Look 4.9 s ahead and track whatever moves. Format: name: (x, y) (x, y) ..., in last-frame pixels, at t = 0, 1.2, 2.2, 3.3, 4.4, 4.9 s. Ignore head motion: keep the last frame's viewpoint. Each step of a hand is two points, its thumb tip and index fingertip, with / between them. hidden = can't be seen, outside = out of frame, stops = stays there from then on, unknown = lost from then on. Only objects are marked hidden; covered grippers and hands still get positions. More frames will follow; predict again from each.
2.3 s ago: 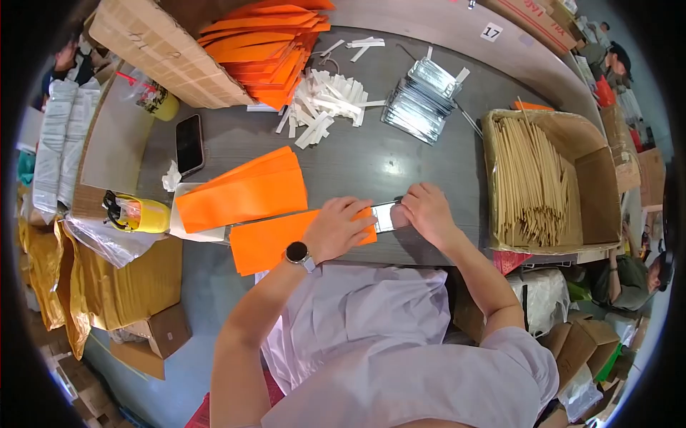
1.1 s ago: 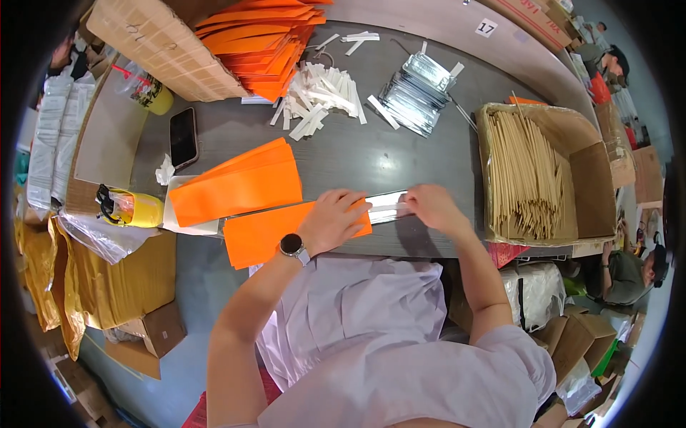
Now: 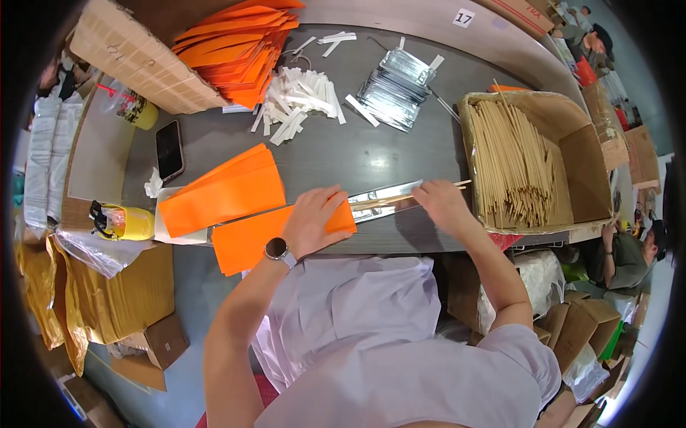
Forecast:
shiny metal guide blade: (391, 199) (409, 187) (389, 177) (408, 175) (386, 197) (387, 201)
orange paper sleeve: (274, 234) (275, 235) (313, 110) (243, 41) stops
orange paper sleeve: hidden hidden (249, 244) (276, 234) stops
left hand: (345, 232)/(345, 193) (350, 229)/(351, 192) (346, 207)/(342, 188) (349, 216)/(342, 188) (338, 205)/(338, 191) (344, 216)/(347, 201)
right hand: (417, 201)/(419, 197) (359, 199)/(351, 183) (393, 132)/(384, 117) (430, 190)/(424, 160) (411, 212)/(404, 184) (372, 181)/(372, 157)

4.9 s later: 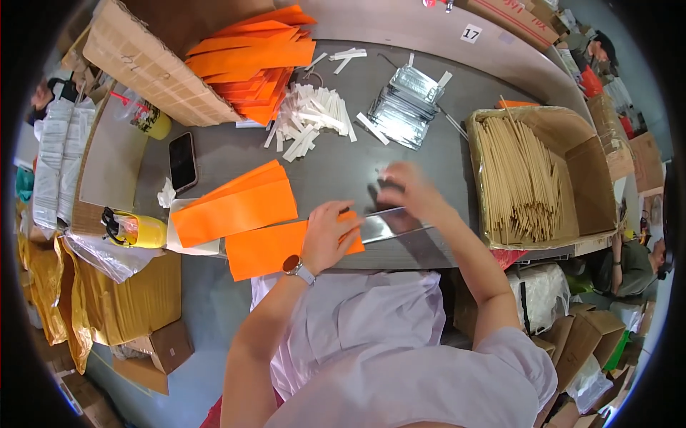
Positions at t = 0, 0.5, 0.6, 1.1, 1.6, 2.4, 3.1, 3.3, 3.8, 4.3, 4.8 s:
shiny metal guide blade: (394, 223) (394, 223) (394, 223) (394, 223) (394, 223) (394, 223) (394, 223) (394, 223) (394, 223) (394, 223) (407, 213)
silver foil packet: hidden (394, 129) (393, 130) (383, 226) (382, 225) (382, 225) (382, 225) (382, 225) hidden hidden hidden
small white toothpick packet: (372, 128) (372, 128) (372, 128) (372, 128) (371, 124) (379, 223) (379, 223) (379, 223) hidden hidden hidden
pair of wooden chopsticks: hidden hidden hidden hidden hidden hidden (514, 177) (433, 207) (372, 214) (373, 217) hidden
left hand: (354, 232)/(358, 218) (362, 240)/(359, 227) (362, 240)/(359, 227) (362, 240)/(360, 227) (363, 236)/(362, 225) (361, 233)/(361, 225) (359, 233)/(360, 224) (360, 233)/(360, 224) (370, 230)/(367, 208) (346, 251)/(337, 219) (345, 251)/(338, 221)
right hand: (383, 198)/(383, 175) (411, 131)/(414, 129) (411, 130)/(412, 130) (406, 213)/(408, 211) (379, 131)/(383, 128) (462, 173)/(467, 172) (506, 184)/(509, 185) (469, 204)/(468, 199) (378, 231)/(374, 223) (388, 217)/(382, 216) (383, 216)/(373, 209)

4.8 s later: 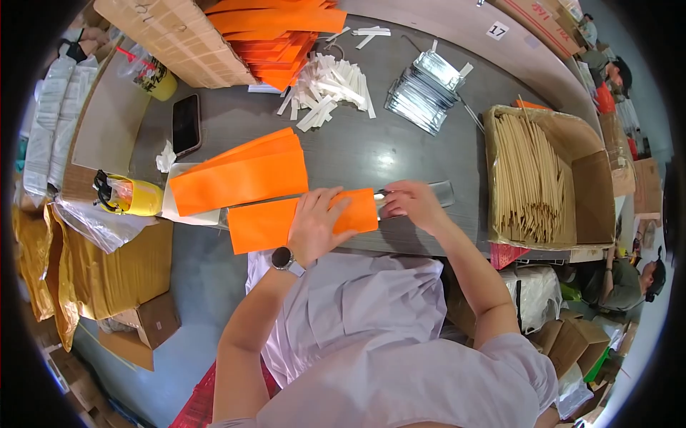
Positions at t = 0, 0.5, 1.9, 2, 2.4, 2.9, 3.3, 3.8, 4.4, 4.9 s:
shiny metal guide blade: (439, 194) (437, 188) (427, 194) (423, 194) (414, 194) (411, 199) (424, 184) (421, 184) stops
orange paper sleeve: (289, 221) (285, 220) (282, 18) stops
left hand: (350, 230)/(347, 198) (348, 228)/(345, 188) (363, 218)/(357, 183) (364, 218)/(357, 182) (354, 187)/(347, 170) (354, 192)/(346, 178) (351, 198)/(350, 181) (352, 199)/(351, 181) (352, 229)/(364, 203) (356, 228)/(367, 203)
right hand: (393, 197)/(382, 189) (382, 185)/(372, 182) (431, 165)/(427, 169) (428, 165)/(425, 169) (424, 158)/(421, 161) (417, 167)/(413, 168) (438, 200)/(436, 169) (432, 214)/(426, 186) (420, 115)/(427, 109) (423, 126)/(423, 113)

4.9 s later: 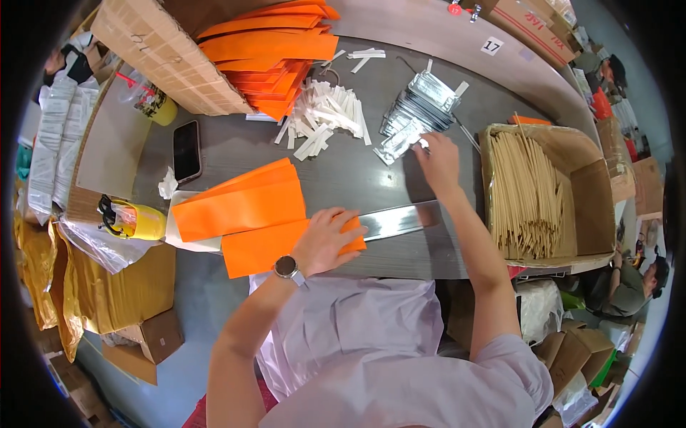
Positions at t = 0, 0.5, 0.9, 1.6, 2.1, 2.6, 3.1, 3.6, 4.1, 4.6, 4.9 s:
silver foil packet: (400, 142) (395, 204) (382, 224) (382, 224) (382, 224) (382, 224) (382, 224) (382, 224) (382, 224) hidden hidden
small white toothpick packet: hidden hidden hidden (397, 175) (384, 223) (384, 223) (384, 223) (384, 223) hidden hidden hidden
pair of wooden chopsticks: hidden hidden hidden hidden hidden hidden (512, 190) (532, 173) (405, 215) (384, 221) hidden
right hand: (421, 149)/(421, 137) (404, 198)/(397, 191) (376, 182)/(382, 175) (418, 182)/(419, 180) (479, 182)/(484, 176) (510, 195)/(513, 200) (502, 202)/(506, 203) (517, 190)/(515, 187) (403, 226)/(403, 220) (408, 222)/(407, 219) (364, 238)/(364, 232)

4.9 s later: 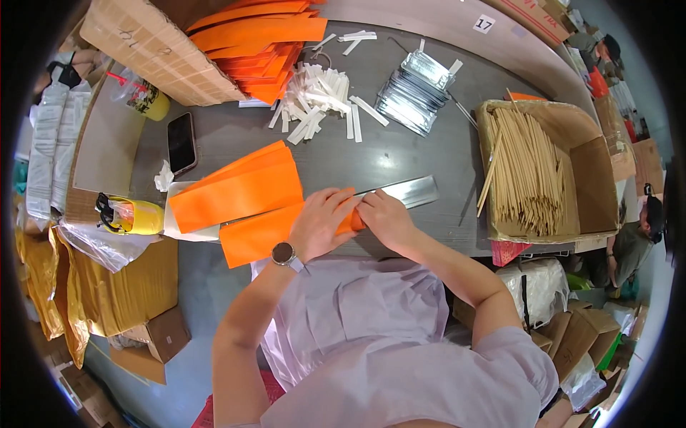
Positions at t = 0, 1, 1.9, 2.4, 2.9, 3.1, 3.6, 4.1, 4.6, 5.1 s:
shiny metal guide blade: (407, 193) (412, 182) (408, 187) (408, 187) (401, 180) (388, 180) (400, 191) (394, 194) (403, 193) (403, 193)
orange paper sleeve: (281, 230) (279, 231) (358, 80) (284, 29) stops
left hand: (350, 232)/(359, 199) (350, 224)/(348, 190) (360, 254)/(359, 239) (348, 248)/(347, 223) (352, 211)/(346, 185) (344, 204)/(333, 193) (342, 199)/(335, 192) (344, 200)/(336, 191) (342, 208)/(343, 183) (349, 229)/(358, 205)
right hand: (363, 219)/(363, 214) (356, 189)/(350, 184) (430, 107)/(420, 105) (339, 113)/(332, 105) (422, 188)/(407, 162) (411, 192)/(399, 165) (422, 200)/(410, 174) (420, 201)/(408, 177) (390, 164)/(391, 146) (430, 112)/(432, 105)

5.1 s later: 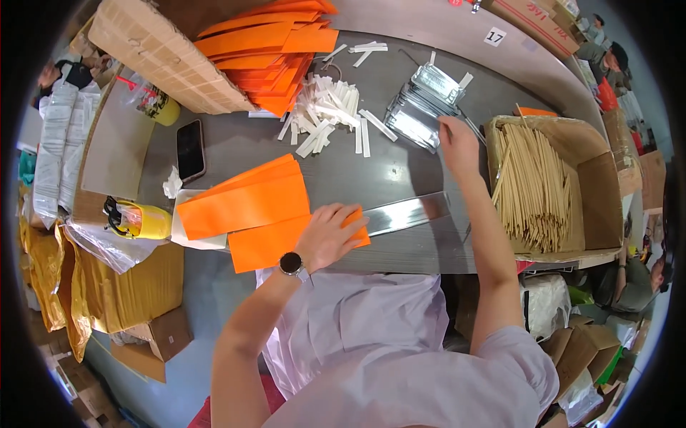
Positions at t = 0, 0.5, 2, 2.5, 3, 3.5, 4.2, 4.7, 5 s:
shiny metal guide blade: (405, 213) (405, 213) (405, 213) (405, 213) (405, 213) (405, 213) (405, 213) (427, 200) (447, 178)
silver foil packet: (413, 133) (385, 218) (385, 218) (385, 218) (385, 218) (385, 218) hidden hidden hidden
pair of wooden chopsticks: (497, 196) (497, 196) (493, 201) (506, 187) (413, 211) (416, 214) hidden hidden hidden
left hand: (354, 241)/(364, 218) (355, 241)/(364, 218) (354, 240)/(363, 218) (356, 237)/(364, 215) (356, 239)/(362, 209) (359, 241)/(362, 207) (360, 240)/(363, 210) (357, 234)/(355, 202) (347, 218)/(346, 202)
right hand: (438, 126)/(440, 118) (395, 182)/(395, 176) (493, 197)/(504, 197) (507, 197)/(511, 199) (454, 217)/(453, 213) (438, 212)/(437, 204) (377, 212)/(369, 205) (378, 198)/(368, 193) (405, 186)/(405, 174)

